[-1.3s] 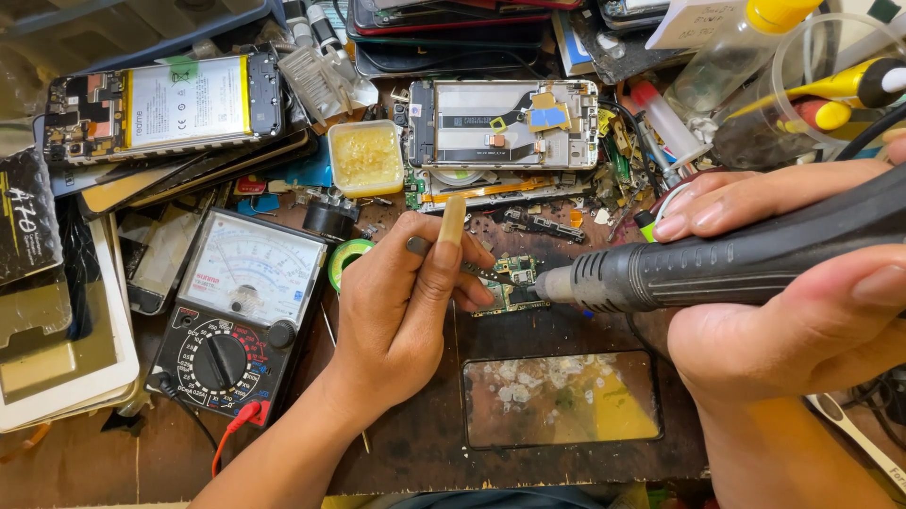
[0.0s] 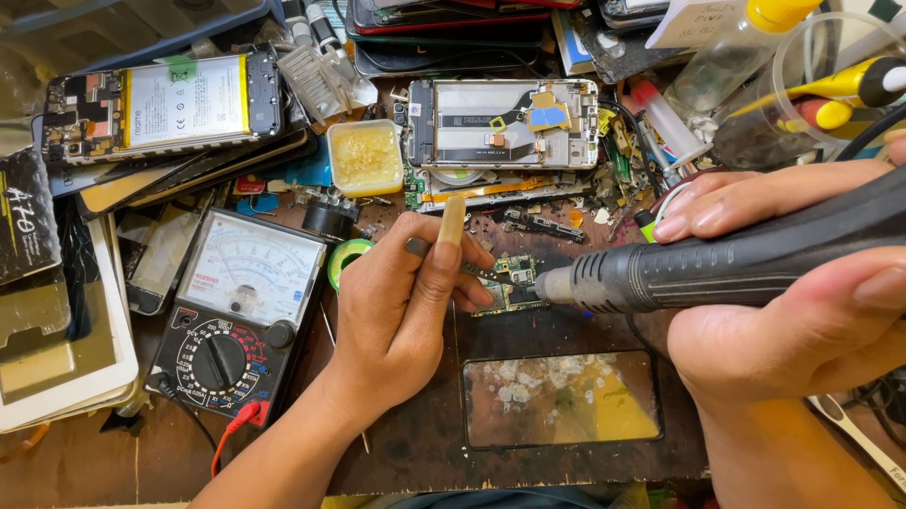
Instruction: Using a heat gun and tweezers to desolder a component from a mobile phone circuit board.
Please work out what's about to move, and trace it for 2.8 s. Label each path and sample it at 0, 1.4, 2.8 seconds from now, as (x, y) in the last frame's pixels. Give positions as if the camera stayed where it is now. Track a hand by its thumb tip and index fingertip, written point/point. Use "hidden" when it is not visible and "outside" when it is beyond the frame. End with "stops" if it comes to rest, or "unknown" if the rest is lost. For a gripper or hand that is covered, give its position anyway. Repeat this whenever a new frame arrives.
black heat gun: (722, 266) (704, 267) (693, 269)
metal tweezers: (464, 266) (444, 271) (450, 258)
left hand: (451, 245)/(472, 258) (424, 238)/(448, 262) (433, 235)/(462, 252)
right hand: (890, 264)/(786, 171) (879, 265)/(848, 142) (847, 302)/(741, 239)

